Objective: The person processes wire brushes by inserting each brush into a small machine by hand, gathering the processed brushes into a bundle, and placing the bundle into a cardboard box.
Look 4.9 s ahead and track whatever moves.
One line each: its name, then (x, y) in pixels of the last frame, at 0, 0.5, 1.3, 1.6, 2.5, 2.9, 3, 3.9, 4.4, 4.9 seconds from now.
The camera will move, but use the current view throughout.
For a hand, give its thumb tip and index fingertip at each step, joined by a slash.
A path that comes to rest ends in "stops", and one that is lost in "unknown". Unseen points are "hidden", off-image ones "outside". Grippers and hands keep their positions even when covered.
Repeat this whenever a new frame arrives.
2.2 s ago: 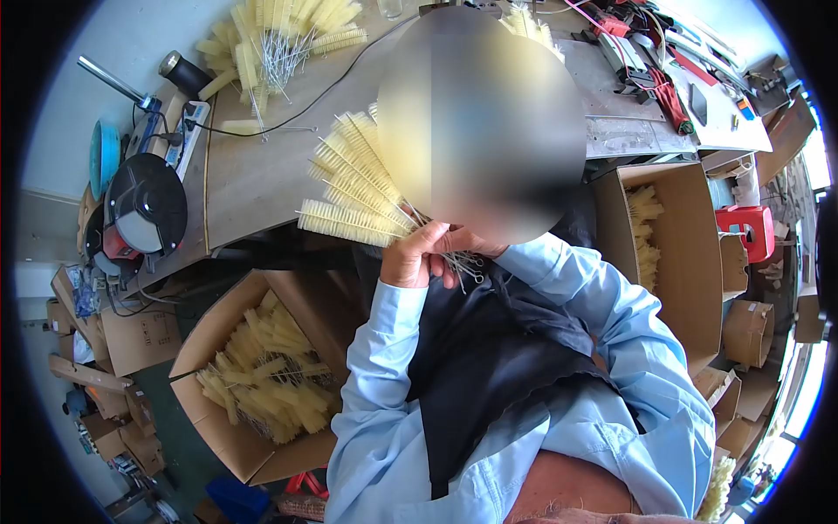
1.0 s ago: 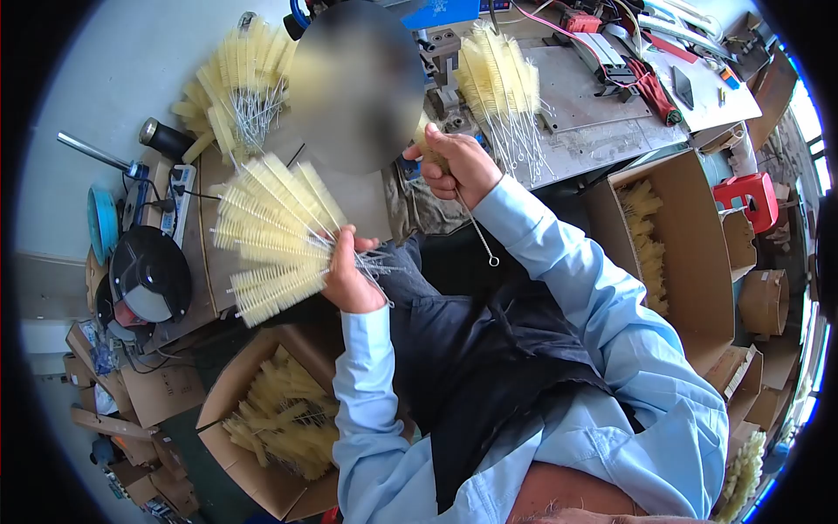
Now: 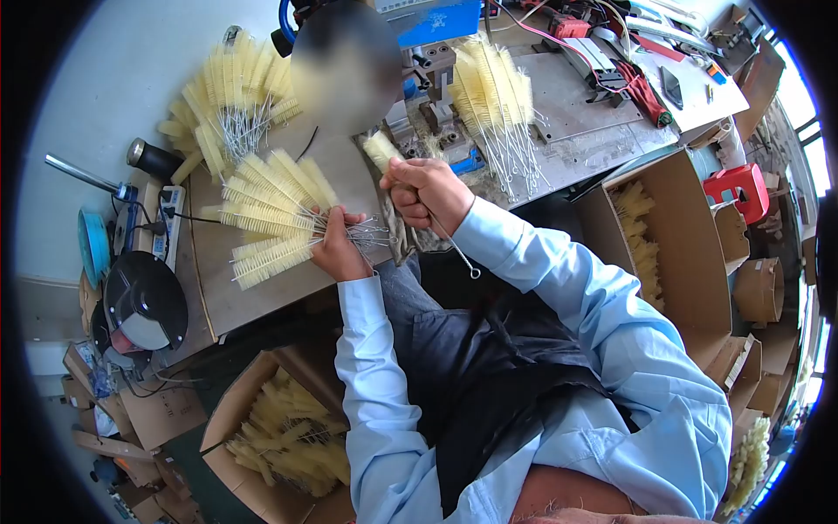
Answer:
fanned bunch of yellow wire brushes: (285, 216) (287, 216) (289, 214) (288, 214) (310, 220) (353, 245) (347, 254) (295, 236) (295, 236) (294, 225)
yellow wire-handled brush: (412, 191) (470, 167) (472, 167) (469, 166) (486, 104) hidden hidden hidden hidden hidden
yellow wire-handled brush: hidden hidden hidden hidden hidden (411, 214) (421, 212) (378, 116) (390, 183) (467, 172)
left hand: (339, 210)/(323, 204) (339, 208)/(324, 203) (338, 208)/(325, 202) (337, 209)/(324, 203) (365, 227)/(354, 218) (425, 261)/(417, 249) (420, 265)/(418, 255) (356, 228)/(355, 225) (350, 229)/(353, 225) (352, 219)/(345, 217)
right hand: (396, 160)/(393, 183) (466, 134)/(459, 158) (461, 125)/(456, 146) (461, 125)/(455, 147) (483, 71)/(498, 70) (389, 199)/(399, 208) (399, 184)/(399, 204) (418, 114)/(391, 151) (387, 167)/(379, 193) (468, 143)/(449, 175)

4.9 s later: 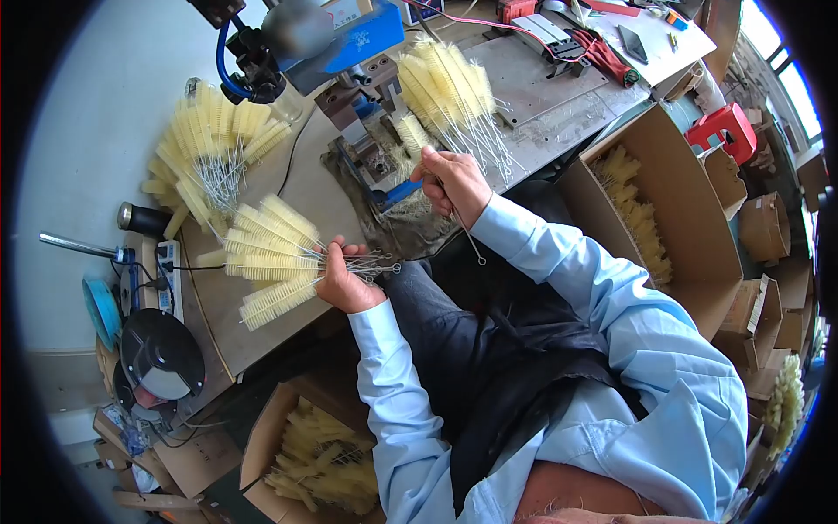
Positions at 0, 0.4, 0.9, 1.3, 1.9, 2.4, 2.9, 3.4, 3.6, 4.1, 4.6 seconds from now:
fanned bunch of yellow wire brushes: (281, 259) (283, 258) (287, 254) (288, 253) (288, 251) (328, 269) (313, 345) (274, 265) (276, 258) stops
yellow wire-handled brush: (433, 176) (434, 167) (438, 161) (438, 162) (453, 102) hidden hidden hidden hidden hidden hidden
yellow wire-handled brush: hidden hidden hidden hidden hidden (363, 217) (410, 196) (398, 186) (344, 134) (385, 187) (438, 178)
left hand: (334, 243)/(328, 242) (339, 242)/(324, 241) (341, 243)/(328, 239) (342, 243)/(326, 239) (345, 245)/(329, 242) (396, 268)/(386, 258) (382, 326)/(382, 320) (333, 250)/(339, 257) (331, 247)/(323, 244) (332, 247)/(322, 241) (333, 246)/(334, 245)
right hand: (428, 147)/(417, 181) (424, 138)/(419, 169) (431, 133)/(423, 157) (429, 134)/(421, 158) (439, 71)/(450, 91) (354, 212)/(362, 220) (392, 166)/(388, 187) (379, 157)/(377, 180) (380, 140)/(374, 170) (366, 162)/(362, 188) (432, 153)/(422, 183)

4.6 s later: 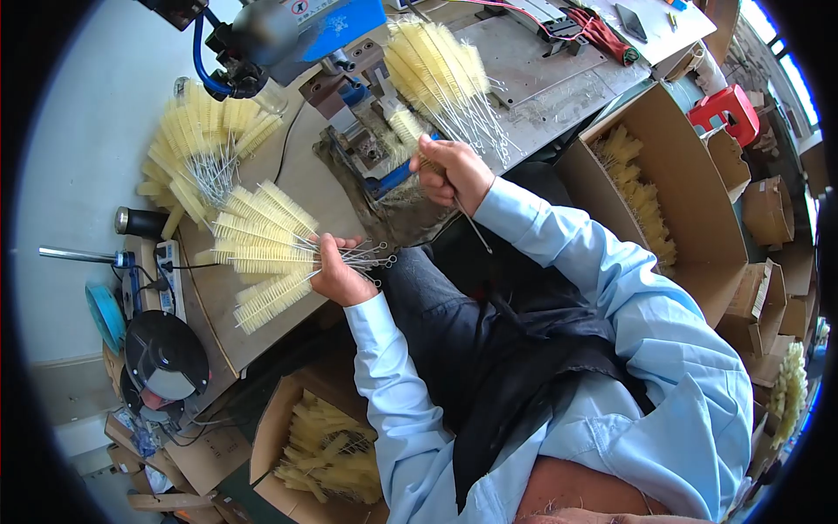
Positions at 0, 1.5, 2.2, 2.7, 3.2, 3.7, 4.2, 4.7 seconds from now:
yellow wire-handled brush: (431, 162) (425, 149) (422, 148) (427, 148) (433, 151) (452, 160) (429, 147) (430, 145)
right hand: (424, 137)/(415, 168) (419, 115)/(413, 144) (416, 121)/(414, 148) (410, 139)/(424, 146) (425, 148)/(433, 156) (452, 150)/(449, 164) (421, 125)/(422, 148) (420, 124)/(420, 144)

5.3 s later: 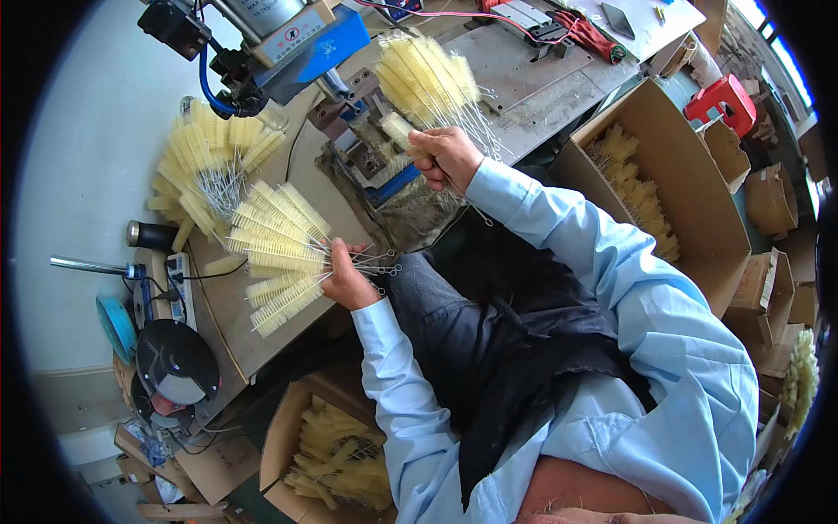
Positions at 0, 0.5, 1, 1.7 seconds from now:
fanned bunch of yellow wire brushes: (287, 254) (289, 254) (290, 253) (366, 244)
yellow wire-handled brush: (426, 157) (448, 132) (458, 83) hidden
left hand: (336, 242)/(327, 237) (336, 243)/(323, 237) (337, 241)/(339, 243) (426, 258)/(413, 246)
right hand: (413, 132)/(411, 151) (439, 107)/(438, 128) (461, 61)/(475, 50) (435, 321)/(416, 257)

